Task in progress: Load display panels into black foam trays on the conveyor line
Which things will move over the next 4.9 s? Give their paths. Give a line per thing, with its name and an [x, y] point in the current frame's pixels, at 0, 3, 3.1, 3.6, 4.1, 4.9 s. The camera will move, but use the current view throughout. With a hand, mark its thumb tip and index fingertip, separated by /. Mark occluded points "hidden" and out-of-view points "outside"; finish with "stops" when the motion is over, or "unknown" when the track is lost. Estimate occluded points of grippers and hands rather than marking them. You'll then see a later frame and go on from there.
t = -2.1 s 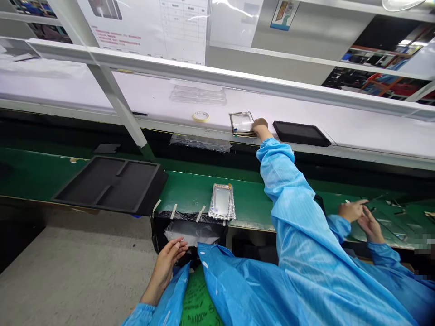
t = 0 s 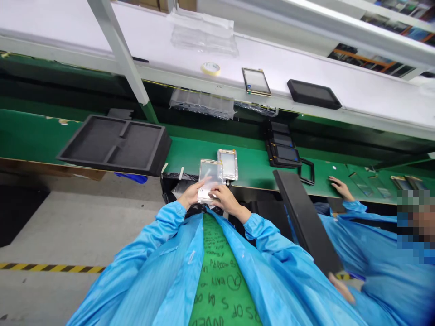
gold-edged glass touch panel: [210, 179] [192, 198] [195, 196] [262, 94] [256, 80] [263, 78]
left hand: [206, 182]/[212, 178] [196, 194]/[196, 199] [202, 190]/[201, 194] [218, 186]/[217, 187] [209, 191]/[207, 192] [180, 187]/[183, 191]
right hand: [209, 204]/[208, 196] [212, 190]/[208, 192] [212, 192]/[209, 189] [278, 99]/[281, 90] [266, 79]/[268, 81] [195, 135]/[192, 129]

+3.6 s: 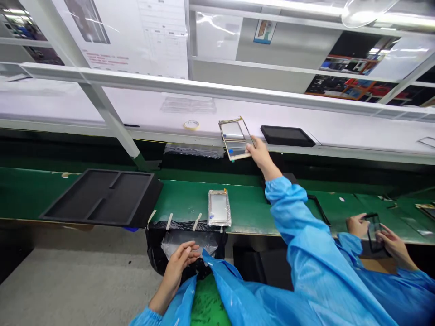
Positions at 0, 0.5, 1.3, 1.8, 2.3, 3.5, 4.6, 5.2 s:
gold-edged glass touch panel: [237, 139] [231, 127] [237, 125] stops
gold-edged glass touch panel: [219, 207] [219, 207] [219, 207] [219, 207] [219, 207] [219, 207] [219, 206] [209, 215]
black glossy display panel: [98, 173] [98, 173] [98, 173] [151, 155] [150, 158] [119, 192] [122, 197] [122, 197]
left hand: [191, 245]/[195, 242] [181, 252]/[184, 249] [152, 245]/[159, 249] unknown
right hand: [245, 146]/[248, 137] [236, 128]/[239, 129] [179, 179]/[177, 172] [165, 166]/[165, 163] [174, 166]/[176, 166] [172, 236]/[174, 234] [208, 219]/[210, 211] [212, 242]/[212, 234]

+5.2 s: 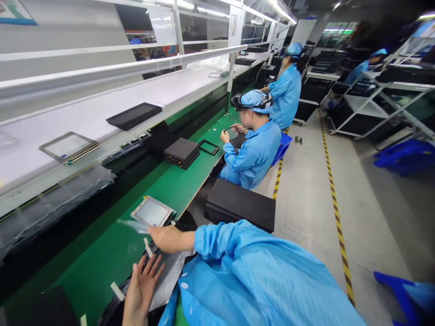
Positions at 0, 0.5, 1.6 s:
gold-edged glass touch panel: [138, 227] [165, 254] [142, 299]
right hand: [156, 238]/[151, 234] [184, 276]/[171, 271] [129, 256]/[142, 252]

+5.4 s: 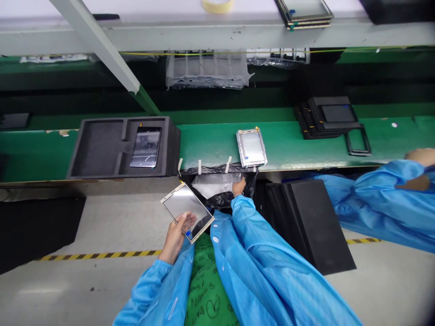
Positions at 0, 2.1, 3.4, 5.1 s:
gold-edged glass touch panel: [188, 212] [195, 211] [260, 179] outside
left hand: [187, 214]/[191, 214] [196, 212]/[197, 211] [233, 208]/[234, 200] [209, 183]/[209, 182]

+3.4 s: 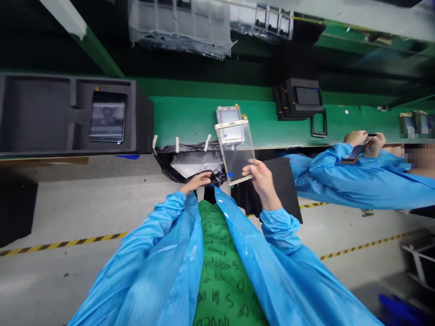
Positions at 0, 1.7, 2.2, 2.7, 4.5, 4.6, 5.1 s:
gold-edged glass touch panel: [237, 151] outside outside outside stops
gold-edged glass touch panel: [230, 122] [230, 122] [230, 122] [230, 122] [217, 161] [215, 162] [214, 171]
clear protective film: hidden hidden hidden hidden [228, 161] [226, 162] [300, 123]
left hand: [212, 182]/[213, 175] [189, 160]/[189, 159] [198, 181]/[195, 182] unknown
right hand: [250, 167]/[249, 161] outside outside [296, 31]/[296, 16] [226, 183]/[225, 181] [226, 177]/[225, 178] [291, 139]/[289, 136]

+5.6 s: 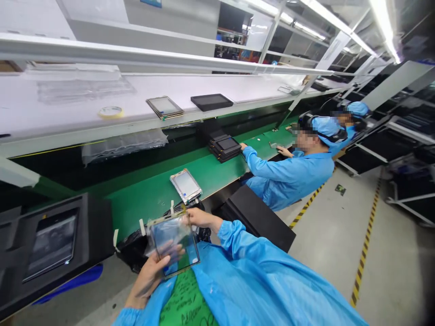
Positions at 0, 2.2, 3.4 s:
gold-edged glass touch panel: [174, 244] [160, 264] hidden
left hand: [169, 256]/[173, 245] [154, 263]/[163, 260] [148, 258]/[153, 253]
right hand: [180, 224]/[186, 222] [172, 228]/[176, 228] unknown

